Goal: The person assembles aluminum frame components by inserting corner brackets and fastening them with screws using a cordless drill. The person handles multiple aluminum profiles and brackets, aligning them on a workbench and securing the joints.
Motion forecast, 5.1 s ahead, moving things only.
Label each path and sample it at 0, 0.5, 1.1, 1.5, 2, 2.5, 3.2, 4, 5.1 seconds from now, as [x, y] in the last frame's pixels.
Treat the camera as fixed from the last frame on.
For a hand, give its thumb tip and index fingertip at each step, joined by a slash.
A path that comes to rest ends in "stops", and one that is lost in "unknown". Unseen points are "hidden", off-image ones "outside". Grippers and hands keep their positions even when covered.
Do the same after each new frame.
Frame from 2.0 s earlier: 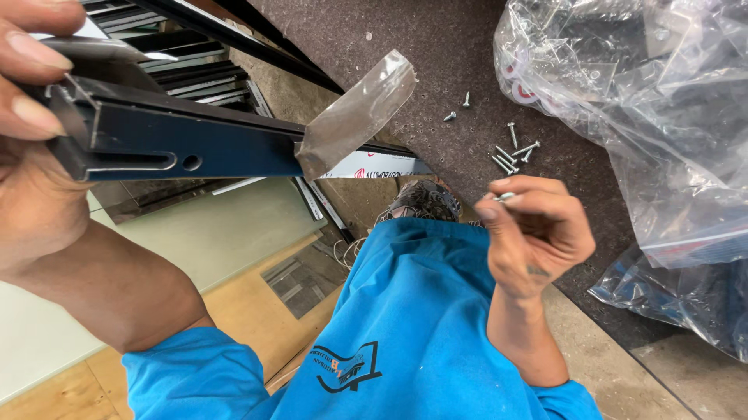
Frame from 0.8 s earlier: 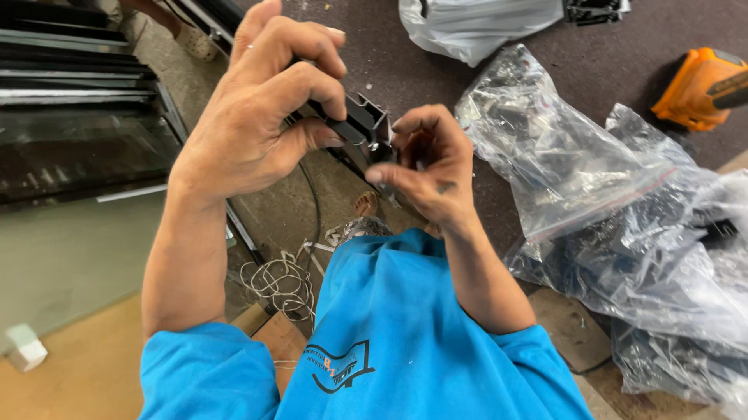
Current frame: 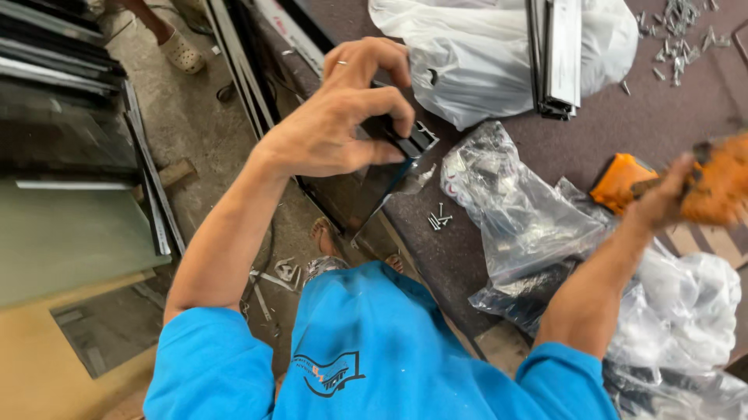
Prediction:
black aluminum frame: [392, 146] [395, 149] [393, 149] [395, 147] [395, 147] [382, 132] [316, 145] [371, 132] [384, 117]
orange cordless drill: [684, 184] [545, 295] [522, 292] [518, 287] [498, 289] [502, 276] [484, 193] [474, 237] [495, 280]
left hand: [395, 162]/[396, 137] [397, 174]/[393, 141] [399, 172]/[388, 144] [398, 170]/[395, 138] [405, 168]/[398, 136] [309, 64]/[287, 59] [357, 160]/[337, 112] [366, 99]/[348, 82] [362, 59]/[352, 70]
right hand: [700, 145]/[737, 150] [522, 308]/[536, 272] [488, 306]/[520, 291] [494, 303]/[522, 284] [499, 306]/[523, 283] [497, 304]/[518, 280] [516, 310]/[531, 314] [487, 315]/[509, 309] [490, 292]/[506, 267]

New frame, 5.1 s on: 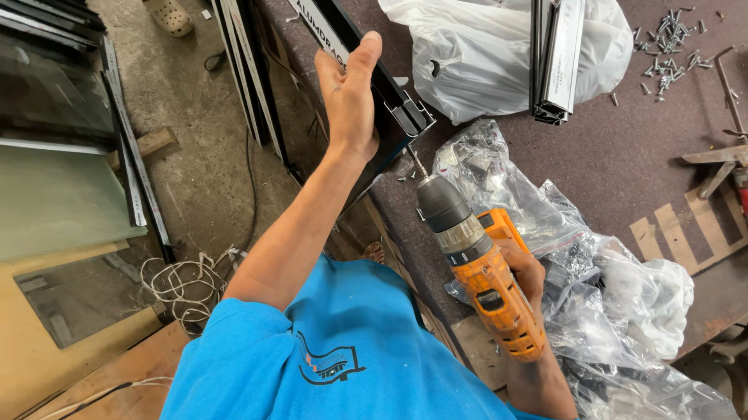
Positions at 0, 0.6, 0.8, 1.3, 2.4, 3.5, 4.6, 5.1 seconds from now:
black aluminum frame: [386, 105] [386, 101] [386, 101] [386, 100] [386, 94] [387, 91] [385, 86] [384, 82]
orange cordless drill: [485, 271] [489, 264] [492, 260] [486, 259] [482, 249] [487, 242] [492, 236] [492, 232]
left hand: [369, 44]/[356, 54] [367, 43]/[356, 51] [366, 43]/[355, 53] [367, 41]/[355, 53] [368, 34]/[356, 44] [369, 30]/[357, 40] [364, 23]/[351, 33] [363, 21]/[352, 29]
right hand: [472, 282]/[489, 260] [476, 270]/[492, 247] [474, 266]/[491, 244] [470, 261]/[489, 236] [499, 230]/[497, 215] [480, 243]/[498, 221] [499, 226]/[503, 211] [493, 222]/[491, 199]

